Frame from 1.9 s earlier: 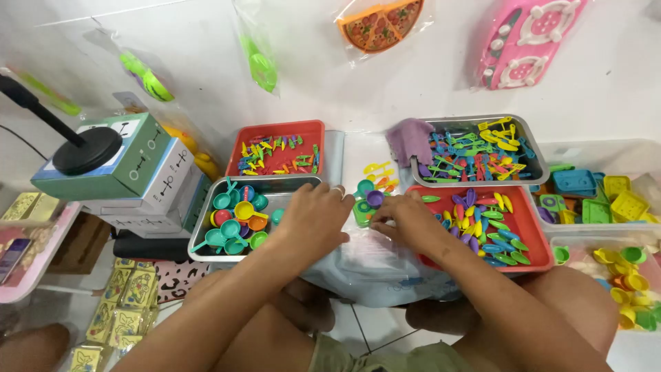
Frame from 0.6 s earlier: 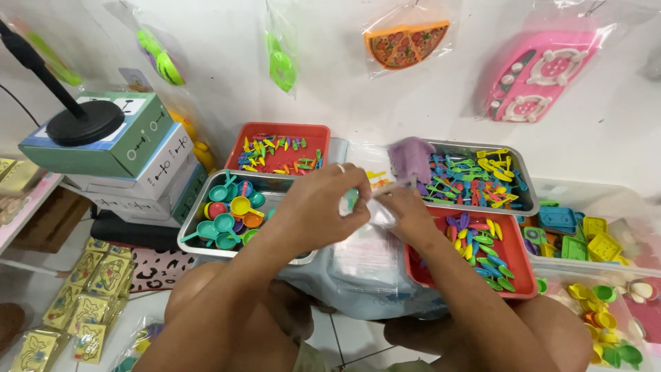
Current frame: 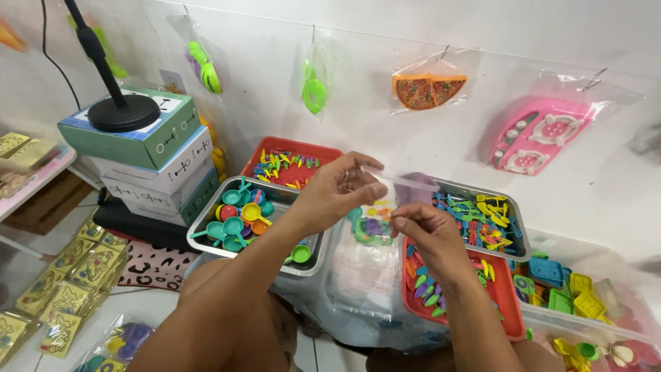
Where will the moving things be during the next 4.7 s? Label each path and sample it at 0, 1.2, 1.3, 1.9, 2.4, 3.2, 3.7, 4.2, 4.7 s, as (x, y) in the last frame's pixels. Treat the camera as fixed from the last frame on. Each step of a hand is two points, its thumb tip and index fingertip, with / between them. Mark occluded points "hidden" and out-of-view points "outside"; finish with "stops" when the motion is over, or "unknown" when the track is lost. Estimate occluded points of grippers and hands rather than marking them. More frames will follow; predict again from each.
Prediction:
clear plastic bag: (390, 202) (384, 203) (388, 202) (394, 197) (370, 197) (351, 193) (354, 192) (393, 211) (395, 219)
green toy stove: (372, 231) (372, 231) (372, 231) (372, 231) (372, 231) (368, 216) (419, 185) (460, 207) (450, 197)
left hand: (381, 193)/(382, 168) (386, 193)/(387, 187) (391, 197)/(391, 188) (399, 202)/(399, 193) (357, 161)/(360, 157) (349, 161)/(352, 157) (355, 166)/(360, 163) (392, 205)/(394, 203) (404, 228)/(408, 218)
right hand: (395, 223)/(391, 214) (385, 232)/(406, 200) (359, 254)/(397, 188) (400, 219)/(400, 199) (403, 214)/(412, 197) (383, 233)/(383, 203) (420, 202)/(426, 192) (472, 218)/(474, 205) (457, 209)/(476, 189)

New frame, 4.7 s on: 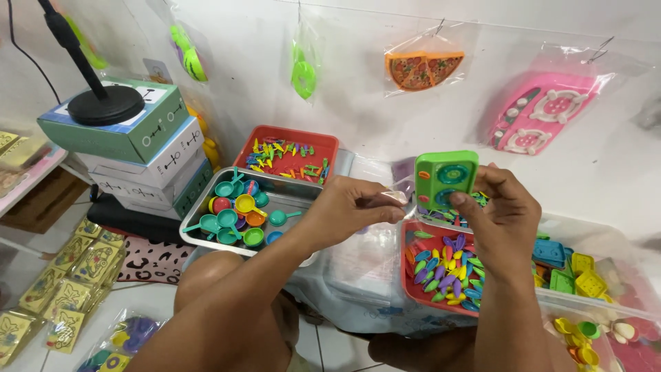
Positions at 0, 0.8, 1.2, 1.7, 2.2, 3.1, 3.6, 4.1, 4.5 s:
clear plastic bag: (390, 207) (401, 210) (399, 210) (403, 210) (407, 206) (401, 203) (391, 194) (388, 199) (393, 191)
green toy stove: (446, 182) (431, 192) (428, 191) (415, 195) (410, 201) (398, 229) (383, 209) (380, 227) (381, 226)
left hand: (400, 215)/(404, 205) (403, 210)/(409, 207) (401, 213)/(404, 205) (403, 212)/(402, 206) (404, 205)/(406, 198) (400, 204)/(406, 196) (384, 183)/(388, 175) (390, 192)/(385, 195) (391, 198)/(393, 161)
right hand: (455, 194)/(475, 172) (446, 198)/(458, 176) (439, 196)/(451, 168) (428, 201)/(435, 175) (420, 206)/(422, 175) (414, 205)/(405, 200) (407, 204)/(406, 191) (400, 203)/(400, 197) (423, 192)/(420, 186)

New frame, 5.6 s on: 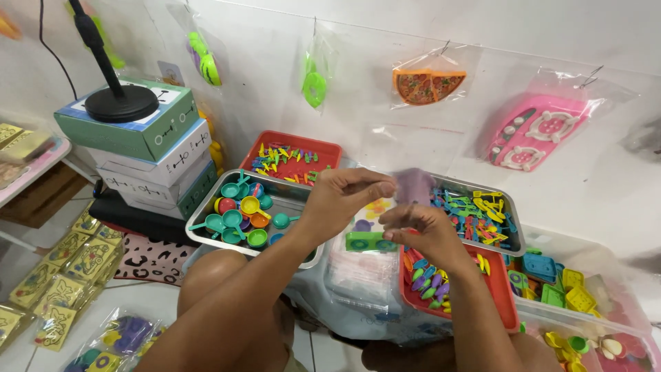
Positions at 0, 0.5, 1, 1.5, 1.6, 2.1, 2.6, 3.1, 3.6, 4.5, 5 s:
clear plastic bag: (393, 191) (388, 190) (364, 153) (369, 154) (363, 153) (353, 160) (352, 160) (367, 173) (379, 199) (374, 206) (376, 201)
green toy stove: (371, 242) (366, 240) (341, 198) (339, 206) (337, 206) (329, 211) (331, 212) (344, 218) (358, 237) (358, 249) (359, 247)
yellow toy cutlery set: (376, 207) (376, 207) (376, 207) (376, 207) (376, 207) (377, 199) (388, 190) (457, 173) (459, 129) (429, 165) (388, 185)
left hand: (390, 188)/(393, 179) (389, 178)/(392, 169) (372, 132)/(376, 130) (363, 133)/(368, 132) (363, 136)/(367, 134) (360, 144)/(365, 141) (361, 145)/(365, 142) (379, 160)/(383, 155) (399, 194)/(406, 189) (401, 195)/(409, 185) (405, 192)/(406, 184)
right hand: (383, 237)/(381, 220) (379, 228)/(375, 211) (374, 226)/(379, 218) (387, 205)/(384, 201) (389, 198)/(387, 193) (388, 194)/(392, 189) (400, 181)/(401, 163) (484, 160)/(487, 146) (497, 111)/(505, 102) (451, 145)/(452, 135) (402, 161)/(394, 158)

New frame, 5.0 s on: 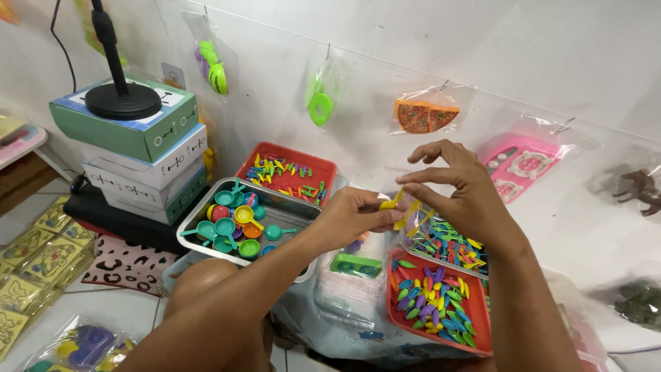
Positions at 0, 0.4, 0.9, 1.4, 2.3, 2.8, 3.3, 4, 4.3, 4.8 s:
clear plastic bag: (376, 221) (387, 210) (401, 220) (414, 216) (413, 203) (423, 202) (427, 208) (422, 220) stops
green toy stove: (356, 266) (360, 256) (370, 262) (376, 264) (385, 261) (379, 258) (377, 257) (371, 262) stops
yellow toy cutlery set: (405, 210) (411, 207) (412, 216) (413, 223) (403, 218) (408, 221) (407, 225) (401, 232) (402, 228) (396, 222)
left hand: (405, 216)/(405, 207) (405, 211)/(407, 201) (409, 247)/(413, 200) (404, 251)/(406, 243) (403, 250)/(405, 243) (400, 241)/(399, 243) (392, 243)/(388, 238) (387, 248)/(386, 240) (391, 244)/(390, 241) (390, 243)/(390, 234)
right hand: (406, 186)/(399, 183) (425, 206)/(424, 199) (411, 222)/(418, 211) (430, 220)/(430, 199) (427, 214)/(425, 204) (419, 221)/(420, 218) (422, 222)/(421, 206) (394, 229)/(402, 223) (406, 219)/(409, 214) (404, 217)/(411, 212)

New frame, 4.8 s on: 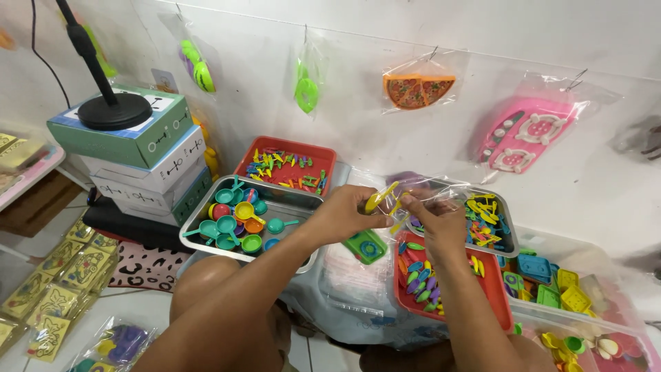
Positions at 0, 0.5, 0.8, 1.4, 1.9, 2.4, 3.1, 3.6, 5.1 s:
clear plastic bag: (415, 202) (415, 183) (427, 177) (427, 171) (428, 177) (426, 178) (430, 188) (426, 183) (422, 166)
green toy stove: (365, 246) (366, 239) (385, 232) (389, 232) (389, 234) (388, 234) (391, 241) (391, 238) (391, 214)
yellow toy cutlery set: (393, 204) (396, 199) (404, 197) (406, 208) (404, 201) (403, 201) (414, 208) (409, 207) (403, 200)
left hand: (387, 226)/(386, 216) (387, 222)/(389, 202) (388, 247)/(396, 215) (391, 246)/(398, 216) (386, 256)/(385, 240) (383, 254)/(377, 242) (395, 262)/(391, 251) (391, 255)/(390, 238) (390, 232)/(398, 201)
right hand: (401, 198)/(408, 192) (422, 196)/(427, 182) (423, 196)/(431, 190) (407, 213)/(412, 202) (408, 210)/(416, 199) (404, 223)/(404, 206) (400, 201)/(409, 200) (410, 202)/(403, 194) (421, 200)/(417, 205)

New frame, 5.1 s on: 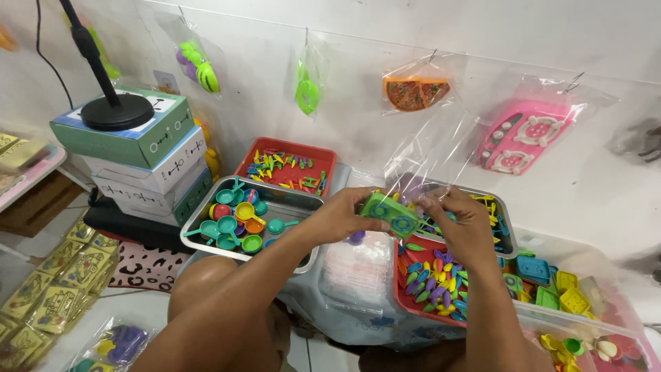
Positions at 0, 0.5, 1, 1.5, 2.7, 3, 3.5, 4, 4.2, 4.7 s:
clear plastic bag: (421, 167) (414, 168) (381, 188) (365, 212) (369, 217) (385, 214) (379, 214) (373, 214) (374, 217) (375, 221)
green toy stove: (390, 215) (392, 213) (372, 235) (347, 249) (357, 254) (373, 252) (363, 244) (359, 247) (359, 250) (358, 255)
yellow toy cutlery set: (403, 202) (404, 203) (372, 225) (353, 242) (360, 246) (376, 245) (367, 239) (363, 241) (363, 244) (362, 250)
purple toy pot: (356, 237) (356, 237) hidden hidden (458, 203) (425, 204) (436, 187) (422, 187) (426, 186) (401, 203)
left hand: (390, 233)/(398, 202) (391, 236)/(395, 204) (375, 185)/(381, 180) (380, 211)/(382, 217) (378, 198)/(395, 193) (392, 207)/(399, 194) (389, 200)/(394, 196) (391, 203)/(393, 192) (396, 210)/(398, 197) (400, 221)/(401, 202)
right hand: (420, 201)/(417, 207) (440, 193)/(431, 201) (398, 216)/(393, 213) (360, 233)/(370, 226) (455, 209)/(448, 196) (425, 197)/(422, 194) (446, 192)/(460, 189) (432, 186)/(438, 190) (436, 185)/(439, 189) (406, 204)/(408, 201)

